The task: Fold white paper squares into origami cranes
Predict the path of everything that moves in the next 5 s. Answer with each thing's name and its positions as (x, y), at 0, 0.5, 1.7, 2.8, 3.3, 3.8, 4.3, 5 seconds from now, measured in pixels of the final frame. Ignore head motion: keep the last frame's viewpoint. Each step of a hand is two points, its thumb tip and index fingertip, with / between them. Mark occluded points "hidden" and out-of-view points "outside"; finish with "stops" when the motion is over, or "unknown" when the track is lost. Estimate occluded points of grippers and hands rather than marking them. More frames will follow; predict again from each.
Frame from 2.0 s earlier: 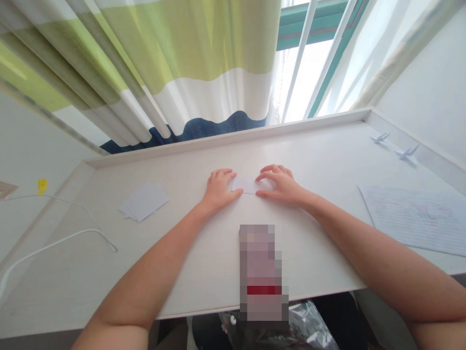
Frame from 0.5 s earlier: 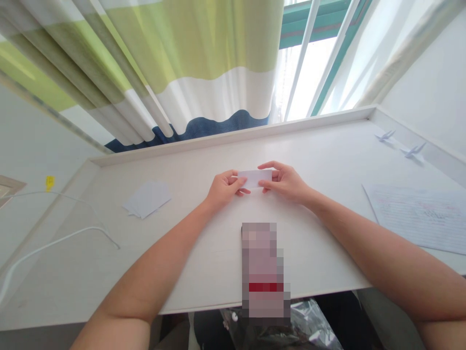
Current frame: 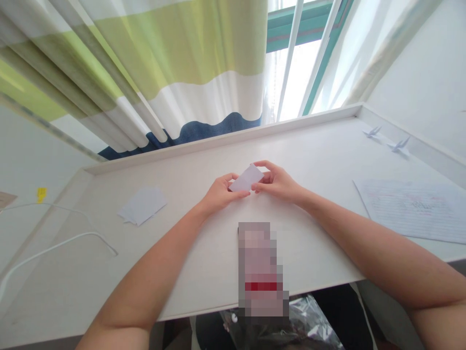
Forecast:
white origami paper square: (247, 179) (244, 178) (246, 181) (249, 179) (248, 178) (247, 179) (249, 188) (252, 193)
left hand: (252, 194)/(245, 186) (254, 192)/(247, 186) (245, 177)/(250, 179) (248, 179)/(249, 184) (245, 177)/(245, 177) (245, 178)/(244, 176) (245, 181)/(240, 189) (251, 186)/(248, 188)
right hand: (251, 188)/(249, 169) (257, 168)/(257, 164) (252, 178)/(252, 166) (252, 177)/(259, 183) (258, 167)/(263, 172) (255, 176)/(255, 177) (254, 177)/(267, 179) (250, 185)/(250, 188)

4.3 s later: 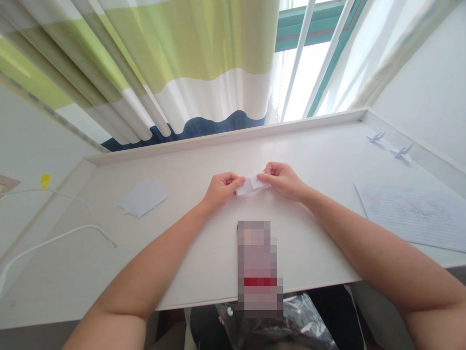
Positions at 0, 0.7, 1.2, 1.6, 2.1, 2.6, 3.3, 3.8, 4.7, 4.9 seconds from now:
white origami paper square: (250, 186) (254, 191) (255, 193) (255, 194) (255, 195) (254, 193) (250, 191) (250, 190) stops
left hand: (247, 179)/(241, 186) (253, 184)/(249, 186) (256, 190)/(250, 187) (252, 186)/(250, 193) (254, 188)/(253, 194) (252, 186)/(249, 194) (249, 184)/(246, 190) stops
right hand: (257, 175)/(269, 178) (251, 183)/(252, 186) (251, 186)/(253, 190) (252, 187)/(253, 190) (251, 189)/(254, 191) (251, 185)/(253, 189) (254, 182)/(257, 187) (253, 183)/(257, 189) (254, 179)/(261, 189) (255, 176)/(262, 187)

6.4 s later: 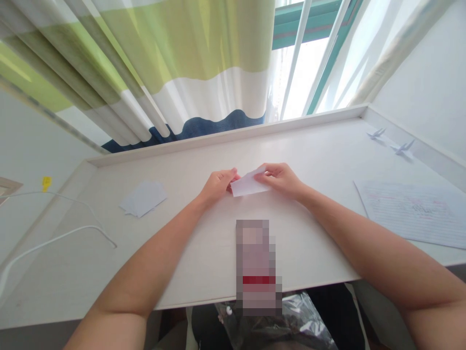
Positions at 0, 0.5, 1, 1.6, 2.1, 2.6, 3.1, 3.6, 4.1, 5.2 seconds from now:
left hand: (240, 168)/(242, 185) (249, 183)/(248, 174) (251, 181)/(247, 186) (252, 183)/(245, 173) (241, 177)/(243, 175) (250, 182)/(240, 179) (251, 182)/(247, 177) (238, 165)/(239, 175) (248, 175)/(243, 187) (233, 175)/(236, 182)
right hand: (254, 177)/(253, 179) (255, 171)/(254, 179) (253, 179)/(253, 180) (253, 180)/(257, 178) (255, 174)/(257, 171) (253, 176)/(258, 174) (252, 178)/(251, 178) (256, 177)/(255, 178) (256, 171)/(255, 168) (261, 170)/(263, 173)

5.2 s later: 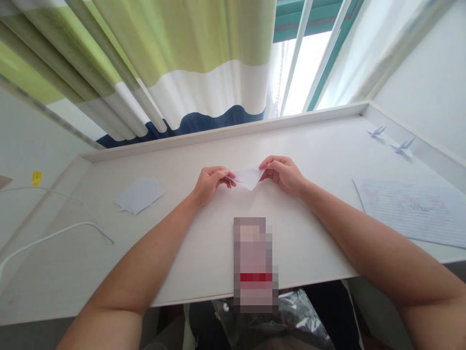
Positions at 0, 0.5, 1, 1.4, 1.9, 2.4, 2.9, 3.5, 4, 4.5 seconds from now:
white origami paper square: (249, 178) (251, 178) (252, 186) (252, 187) (250, 188) (250, 187) (248, 184) (256, 193) (249, 186) (257, 196)
left hand: (231, 172)/(234, 179) (244, 178)/(230, 178) (246, 185)/(236, 183) (246, 186)/(241, 180) (245, 187)/(242, 181) (246, 184)/(241, 191) (244, 182)/(237, 190) (251, 190)/(237, 202) (241, 184)/(229, 195) (253, 192)/(242, 204)
right hand: (260, 167)/(262, 170) (258, 158)/(263, 160) (253, 172)/(256, 180) (252, 173)/(256, 179) (252, 179)/(254, 178) (252, 179)/(253, 178) (255, 169)/(256, 177) (250, 186)/(250, 189) (255, 175)/(260, 179) (251, 190)/(250, 194)

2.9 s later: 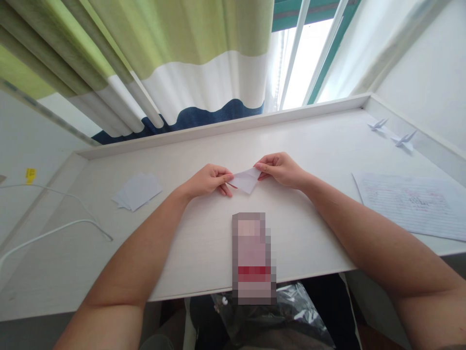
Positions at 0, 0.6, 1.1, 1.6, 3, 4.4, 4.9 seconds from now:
white origami paper square: (246, 180) (254, 188) (247, 181) (256, 192) (245, 182) (245, 172) (246, 170)
left hand: (242, 178)/(235, 186) (249, 185)/(235, 197) (239, 179)/(227, 190) (251, 187)/(240, 199) (233, 175)/(225, 186) (227, 158)/(227, 174) (229, 157)/(225, 172)
right hand: (253, 164)/(255, 172) (248, 182)/(249, 184) (253, 171)/(258, 175) (249, 186)/(248, 189) (255, 170)/(265, 178) (258, 160)/(266, 169) (254, 176)/(249, 159)

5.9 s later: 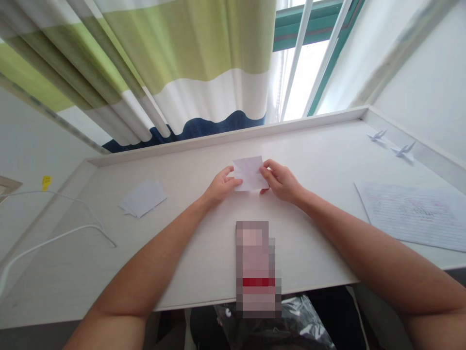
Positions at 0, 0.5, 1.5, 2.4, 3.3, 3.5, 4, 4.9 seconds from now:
white origami paper square: (250, 174) (250, 177) (249, 181) (250, 179) (250, 185) (253, 191) (256, 187) (256, 180)
left hand: (246, 181)/(244, 172) (248, 180)/(248, 177) (248, 185)/(246, 183) (247, 179)/(244, 180) (244, 181)/(241, 179) (248, 187)/(244, 182) (252, 184)/(245, 183) (254, 190)/(249, 193)
right hand: (256, 170)/(261, 176) (252, 178)/(255, 176) (254, 178)/(260, 179) (255, 178)/(258, 178) (255, 177)/(265, 177) (253, 188)/(250, 184) (253, 183)/(252, 186) (256, 175)/(253, 176)

